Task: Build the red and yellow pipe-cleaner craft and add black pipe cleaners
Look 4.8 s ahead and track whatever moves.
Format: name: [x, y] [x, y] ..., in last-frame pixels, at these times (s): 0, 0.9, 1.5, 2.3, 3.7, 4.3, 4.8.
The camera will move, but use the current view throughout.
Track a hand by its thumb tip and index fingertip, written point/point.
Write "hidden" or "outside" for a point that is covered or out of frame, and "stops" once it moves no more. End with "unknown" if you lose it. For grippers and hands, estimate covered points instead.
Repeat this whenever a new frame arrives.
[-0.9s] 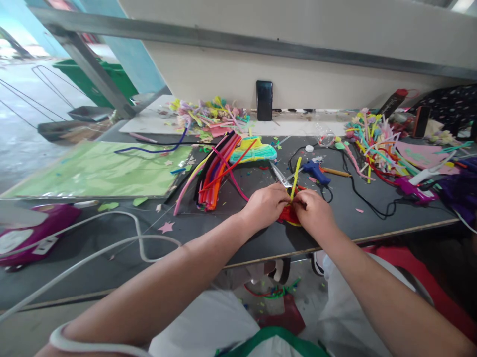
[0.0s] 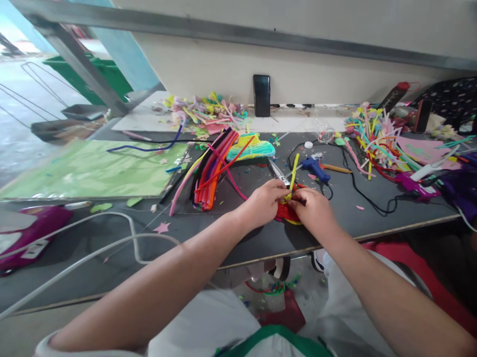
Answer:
red and yellow pipe-cleaner craft: [288, 205] [292, 206] [289, 199] [285, 178] [301, 169] [293, 175] [287, 178]
left hand: [273, 199]/[292, 196] [281, 208]/[291, 208] [271, 195]/[288, 191] [272, 179]/[275, 161] [285, 179]/[290, 180] [273, 168]/[275, 180] [286, 183]/[285, 188]
right hand: [292, 201]/[291, 202] [292, 198]/[294, 195] [300, 186]/[289, 175] [316, 175]/[307, 176] [328, 173]/[320, 183] [320, 175]/[313, 189] [315, 178]/[307, 189]

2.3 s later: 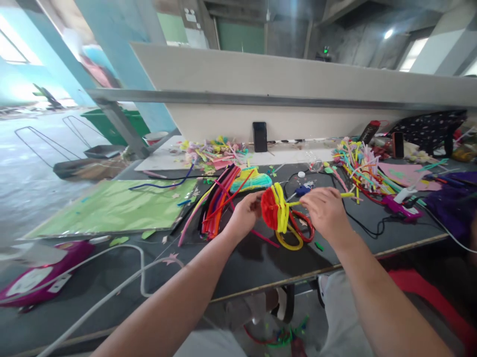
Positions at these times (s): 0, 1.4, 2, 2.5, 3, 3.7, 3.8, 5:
red and yellow pipe-cleaner craft: [279, 207] [291, 200] [285, 204] [280, 207] [277, 207] [279, 206] [279, 206] [283, 210]
left hand: [268, 208]/[270, 192] [277, 209]/[282, 209] [268, 200]/[270, 210] [278, 212]/[279, 216] [280, 216]/[282, 213] [281, 217]/[283, 214] [281, 216]/[283, 214] [285, 225]/[278, 226]
right hand: [304, 204]/[297, 204] [312, 202]/[307, 210] [306, 204]/[303, 215] [302, 207]/[298, 216] [299, 209]/[291, 209] [300, 213]/[304, 215] [301, 212]/[304, 213] [282, 218]/[282, 211]

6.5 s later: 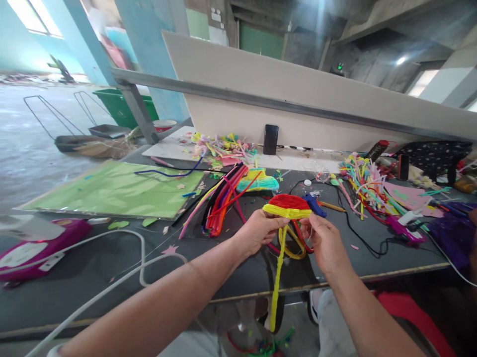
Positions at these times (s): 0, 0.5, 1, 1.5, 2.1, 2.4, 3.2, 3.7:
red and yellow pipe-cleaner craft: [287, 211] [289, 214] [296, 216] [295, 216] [294, 215] [292, 216] [290, 217] [285, 222]
left hand: [291, 220]/[290, 220] [292, 223]/[290, 222] [283, 212]/[287, 216] [279, 209]/[277, 217] [279, 208]/[277, 213] [280, 209]/[276, 214] [277, 210]/[278, 214] [260, 194]/[262, 197]
right hand: [308, 217]/[303, 222] [316, 212]/[310, 213] [316, 211]/[314, 217] [315, 210]/[314, 218] [314, 211]/[310, 213] [309, 211]/[307, 212] [307, 212]/[303, 213] [320, 215]/[314, 219]

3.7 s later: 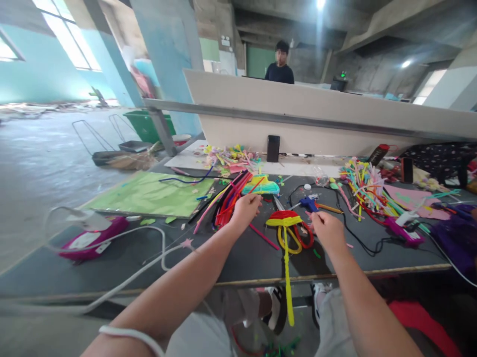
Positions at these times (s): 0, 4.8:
yellow pipe cleaner: [212, 201] [276, 216]
pink pipe cleaner: [206, 210] [234, 189]
left hand: [261, 197]/[264, 200] [263, 208]/[270, 204]
right hand: [314, 214]/[310, 218] [295, 214]/[290, 207]

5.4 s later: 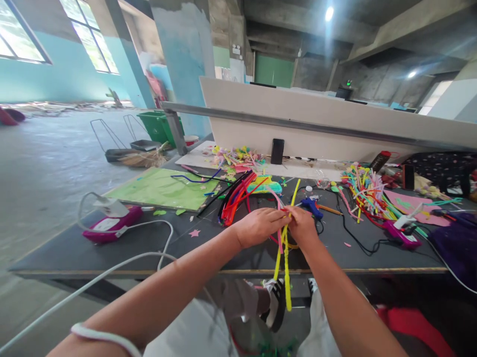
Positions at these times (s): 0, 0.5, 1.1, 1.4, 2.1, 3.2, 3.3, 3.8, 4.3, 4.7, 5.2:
red and yellow pipe-cleaner craft: [287, 248] [287, 248] [284, 210] [301, 190] [332, 197] [294, 188] [293, 188] [294, 188] [294, 189] [282, 185] [305, 195]
yellow pipe cleaner: [286, 224] [329, 233] [333, 238] [343, 238] [329, 225] [290, 208] [289, 207] [294, 203] [273, 204] [278, 207] [281, 216]
pink pipe cleaner: [279, 210] [224, 182] stops
left hand: [277, 226]/[290, 221] [277, 254]/[269, 260] [268, 245]/[267, 250] [278, 232]/[277, 237] [303, 213]/[307, 210] [289, 208]/[292, 212] [289, 209]/[291, 214] [285, 206]/[291, 210] [289, 209]/[293, 213] [280, 203]/[285, 204] [298, 217]/[298, 214]
right hand: [290, 216]/[282, 208] [322, 214]/[318, 210] [325, 213]/[321, 207] [318, 213]/[310, 210] [311, 220]/[308, 221] [297, 214]/[294, 202] [287, 208]/[282, 202] [294, 209]/[292, 207] [289, 227]/[283, 209] [337, 212]/[336, 206] [302, 220]/[302, 225]

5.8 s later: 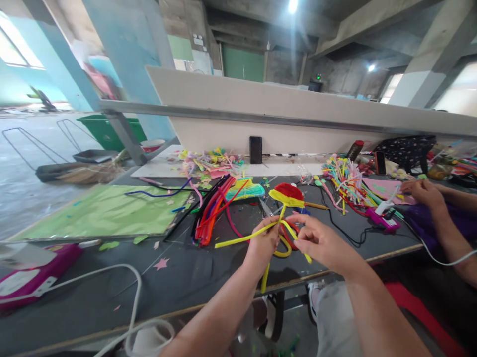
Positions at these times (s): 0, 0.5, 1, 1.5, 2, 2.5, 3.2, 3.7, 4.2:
red and yellow pipe-cleaner craft: [286, 199] [291, 203] [277, 189] [284, 196] [275, 209] [272, 212] [273, 214] [270, 214] [267, 213]
yellow pipe cleaner: [270, 226] [247, 241] [260, 219] [291, 188] [278, 197] [280, 205] [277, 210] [275, 215] [269, 224]
left hand: [284, 224]/[281, 220] [272, 228]/[277, 226] [280, 224]/[288, 225] [275, 221]/[282, 207] [281, 221]/[285, 214] [274, 221]/[280, 217] [274, 223]/[278, 219] [273, 223]/[276, 219] [271, 221]/[275, 217]
right hand: [296, 242]/[287, 222] [259, 241]/[249, 231] [264, 223]/[252, 219] [294, 180]/[286, 183] [276, 191]/[273, 196] [283, 203]/[274, 200] [292, 198]/[288, 195] [282, 208]/[277, 206] [278, 221]/[274, 220]

